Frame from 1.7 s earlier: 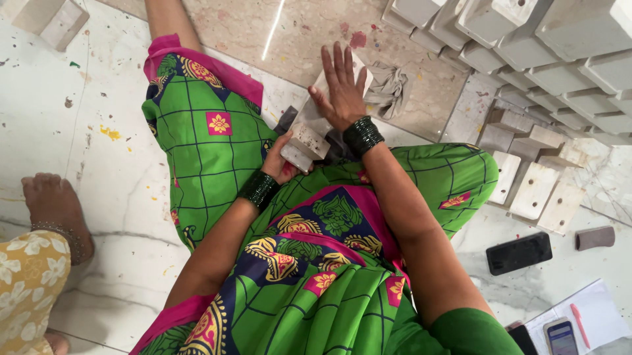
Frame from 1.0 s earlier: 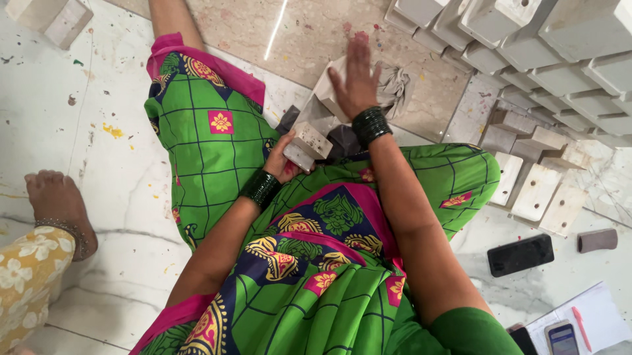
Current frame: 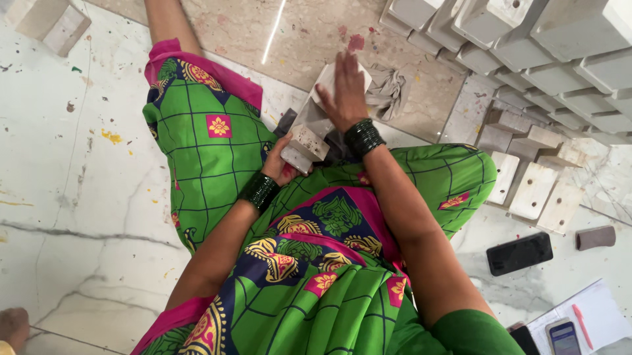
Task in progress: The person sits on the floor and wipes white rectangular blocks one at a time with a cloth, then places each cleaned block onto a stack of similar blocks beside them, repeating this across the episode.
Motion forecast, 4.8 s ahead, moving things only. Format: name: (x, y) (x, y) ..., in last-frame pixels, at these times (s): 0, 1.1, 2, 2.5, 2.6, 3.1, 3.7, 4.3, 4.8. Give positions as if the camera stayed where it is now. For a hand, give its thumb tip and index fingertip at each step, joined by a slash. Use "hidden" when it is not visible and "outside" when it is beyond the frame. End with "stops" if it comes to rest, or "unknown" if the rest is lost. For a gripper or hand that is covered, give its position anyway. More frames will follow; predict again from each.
white stepped wooden block: (322, 115) (322, 112) (323, 115) (321, 117) (324, 116) (320, 119) (332, 119) (338, 114) (353, 72)
left hand: (288, 131)/(311, 137) (290, 132)/(313, 138) (291, 135)/(310, 140) (289, 135)/(312, 141) (292, 135)/(311, 140) (291, 136)/(311, 142) (302, 140)/(313, 137) (314, 156)/(316, 143) (326, 175)/(318, 142)
right hand: (316, 82)/(343, 49) (311, 86)/(334, 48) (345, 60)/(366, 37) (324, 79)/(339, 47) (340, 64)/(357, 39) (324, 80)/(334, 49) (345, 71)/(371, 49) (353, 85)/(371, 61) (340, 96)/(367, 72)

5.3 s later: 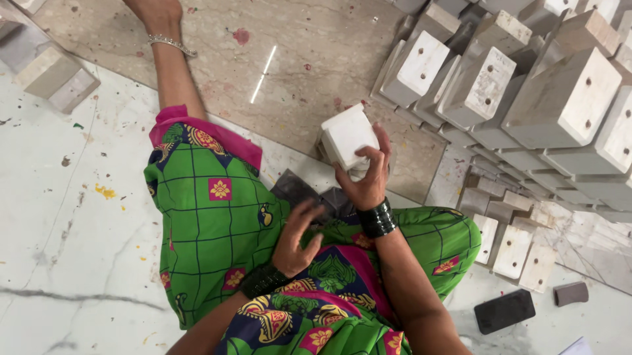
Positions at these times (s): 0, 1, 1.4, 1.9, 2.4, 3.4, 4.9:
white stepped wooden block: (348, 141) (342, 163) (327, 145) (324, 171) (338, 146) (341, 158) (285, 181)
beige wiping cloth: (360, 172) (360, 172) (360, 172) (360, 172) (360, 172) (341, 145) (310, 176)
left hand: (320, 236)/(319, 207) (343, 143)/(342, 138) (341, 151)/(341, 144) (320, 160)/(317, 143) (320, 121)/(325, 112) (345, 136)/(347, 124) (293, 183)/(268, 159)
right hand: (337, 164)/(360, 150) (334, 189)/(356, 142) (328, 183)/(347, 144) (323, 191)/(328, 146) (357, 121)/(373, 90) (359, 141)/(359, 116) (314, 172)/(308, 169)

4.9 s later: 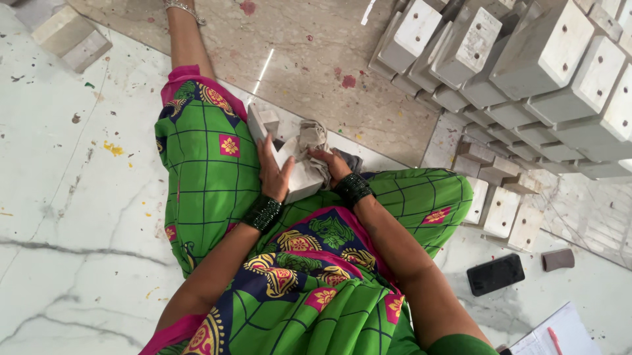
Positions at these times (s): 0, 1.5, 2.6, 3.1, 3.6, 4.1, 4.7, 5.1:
white stepped wooden block: (284, 158) (344, 100) (364, 46) (384, 27) (380, 27) (376, 22) hidden hidden
beige wiping cloth: (310, 144) (337, 125) (332, 83) (349, 59) (346, 61) (345, 62) (266, 159) (296, 157)
left hand: (293, 158)/(269, 135) (307, 173)/(313, 163) (315, 198)/(321, 192) (313, 206)/(319, 198) (313, 203)/(319, 196) (312, 191)/(316, 182) (286, 173)/(284, 150) (286, 182)/(288, 168)
right hand: (313, 150)/(307, 148) (323, 145)/(337, 110) (337, 86)/(347, 50) (348, 60)/(367, 29) (353, 57)/(368, 31) (342, 76)/(346, 50) (273, 183)/(261, 158) (438, 141)/(456, 122)

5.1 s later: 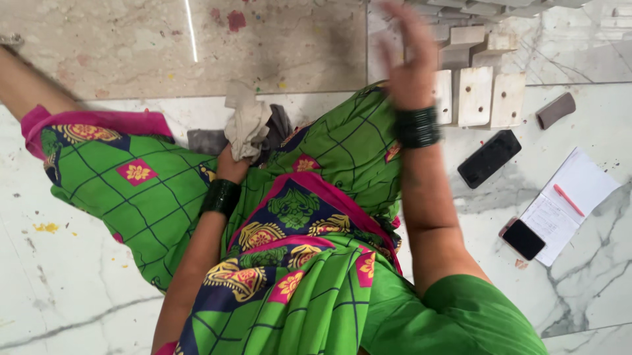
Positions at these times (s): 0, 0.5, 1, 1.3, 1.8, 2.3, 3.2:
beige wiping cloth: (247, 122) (262, 125) (275, 124) (277, 121) (277, 124) (276, 124) (266, 120)
white stepped wooden block: (440, 84) (436, 71) (365, 73) (352, 49) (271, 50) (241, 27) (250, 39)
left hand: (253, 151)/(247, 135) (264, 165)/(243, 117) (277, 158)/(282, 134) (280, 154)/(284, 130) (285, 154)/(282, 129) (282, 150)/(281, 128) (268, 140)/(253, 116)
right hand: (379, 42)/(388, 9) (424, 86)/(448, 64) (389, 103)/(387, 74) (388, 74)/(369, 44) (312, 66)/(284, 18) (265, 55)/outside (265, 72)/(262, 8)

